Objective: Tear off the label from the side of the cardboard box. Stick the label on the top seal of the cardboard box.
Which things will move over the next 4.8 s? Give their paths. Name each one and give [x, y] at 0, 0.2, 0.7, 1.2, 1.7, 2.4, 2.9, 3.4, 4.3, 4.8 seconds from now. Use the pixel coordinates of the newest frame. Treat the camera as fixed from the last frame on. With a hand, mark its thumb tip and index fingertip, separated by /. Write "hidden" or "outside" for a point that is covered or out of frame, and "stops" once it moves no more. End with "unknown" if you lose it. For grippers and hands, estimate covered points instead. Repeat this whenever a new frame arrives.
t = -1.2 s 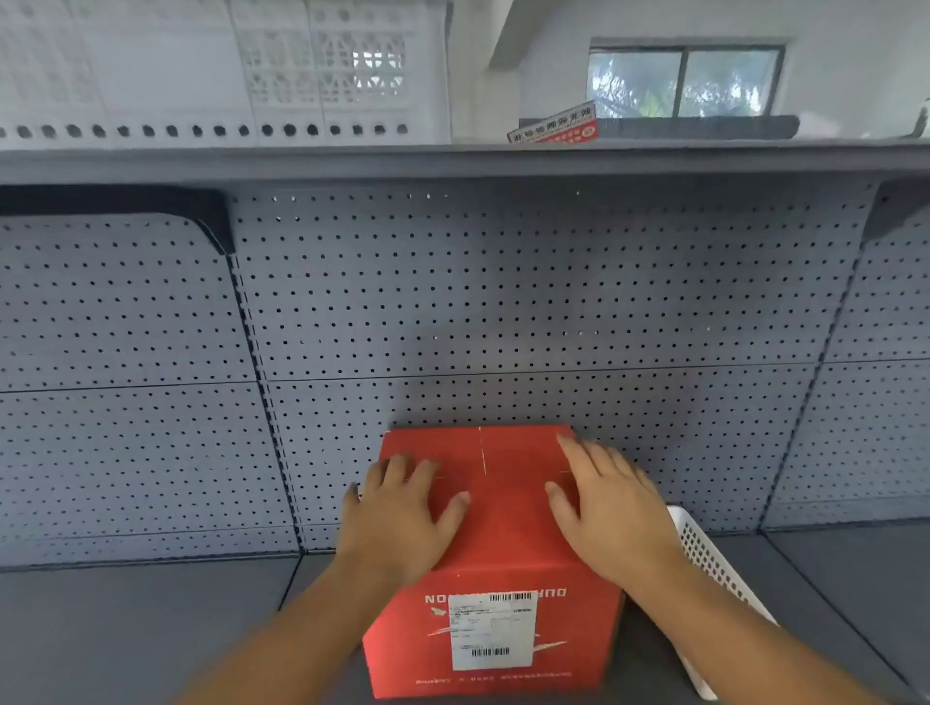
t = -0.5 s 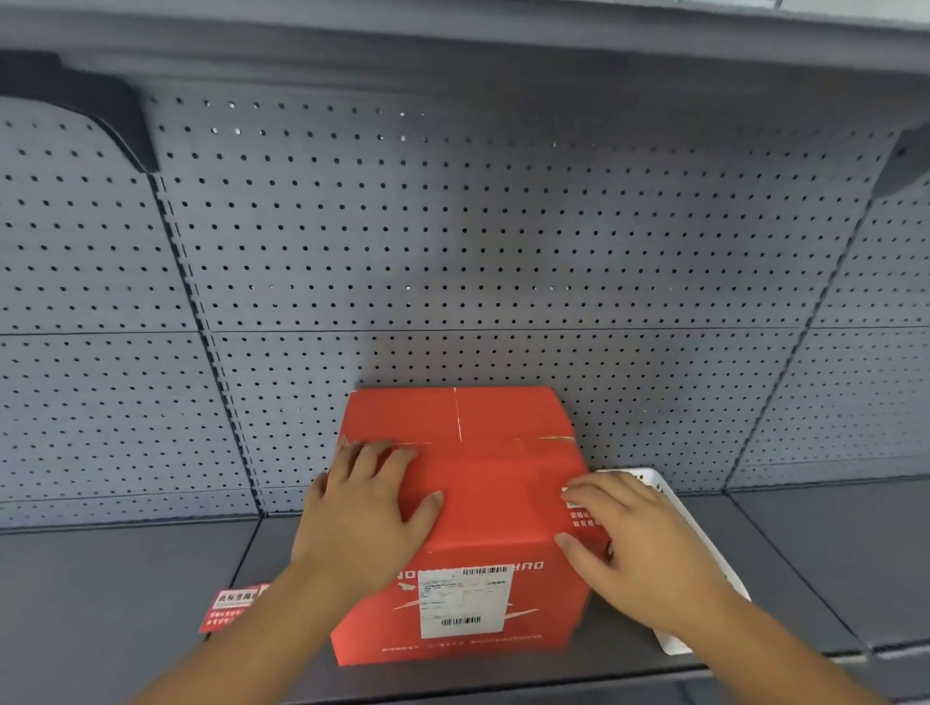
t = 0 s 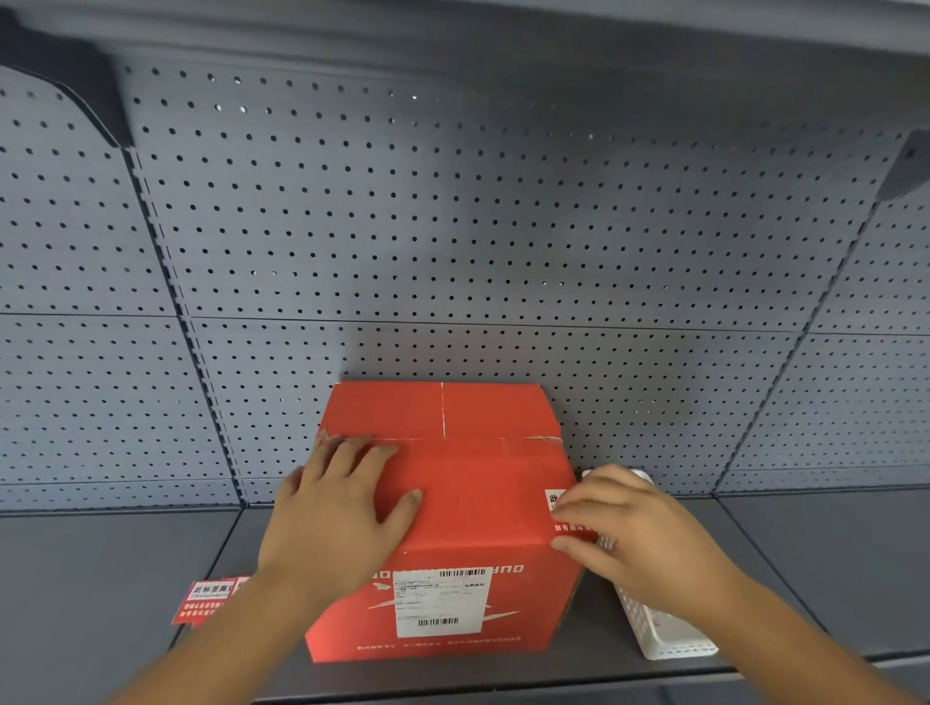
red and white sticker label: [567, 512] [567, 512] [559, 505] [566, 502] [590, 498] [615, 510] [618, 511] [633, 457] [473, 403] [451, 403]
left hand: [417, 489]/[396, 447] [416, 489]/[396, 446] [416, 487]/[396, 447] [417, 487]/[398, 447] [416, 486]/[397, 448] [416, 484]/[396, 446] [415, 485]/[397, 444] [421, 493]/[406, 458] [455, 406]/[458, 408] [428, 386]/[431, 406]
right hand: [555, 540]/[555, 523] [554, 539]/[553, 525] [558, 528]/[562, 535] [582, 515]/[578, 520] [617, 501]/[607, 501] [656, 515]/[647, 507] [660, 513]/[653, 505] [667, 454]/[657, 454] [457, 431]/[462, 424] [480, 385]/[488, 418]

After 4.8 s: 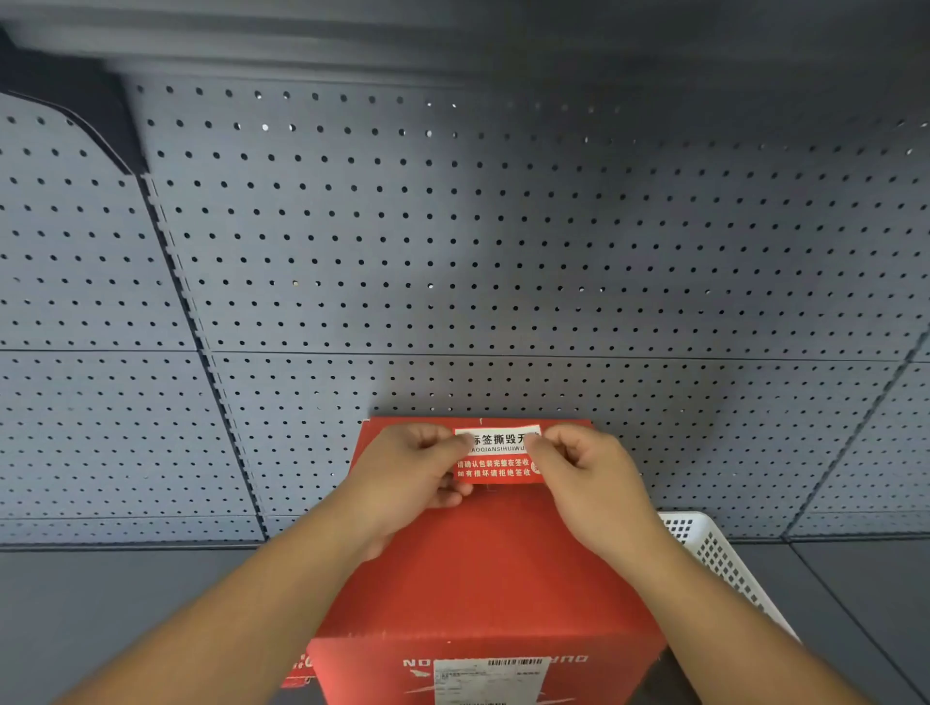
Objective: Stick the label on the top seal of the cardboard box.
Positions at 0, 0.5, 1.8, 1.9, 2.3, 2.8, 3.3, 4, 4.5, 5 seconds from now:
red and white sticker label: [497, 455] [492, 467] [488, 485] stops
left hand: [470, 437]/[475, 460] [467, 442]/[437, 477] [459, 469]/[436, 480] [452, 471]/[443, 470] [416, 478]/[471, 472] [437, 489]/[471, 463] [498, 632]/[485, 475] [509, 536]/[495, 456] [482, 520]/[466, 465] [450, 526]/[467, 495]
right hand: [531, 436]/[542, 476] [518, 446]/[544, 481] [520, 469]/[527, 468] [526, 472]/[525, 469] [520, 487]/[507, 484] [524, 496]/[514, 482] [530, 526]/[512, 478] [501, 496]/[494, 449] [515, 504]/[514, 465] [532, 528]/[527, 524]

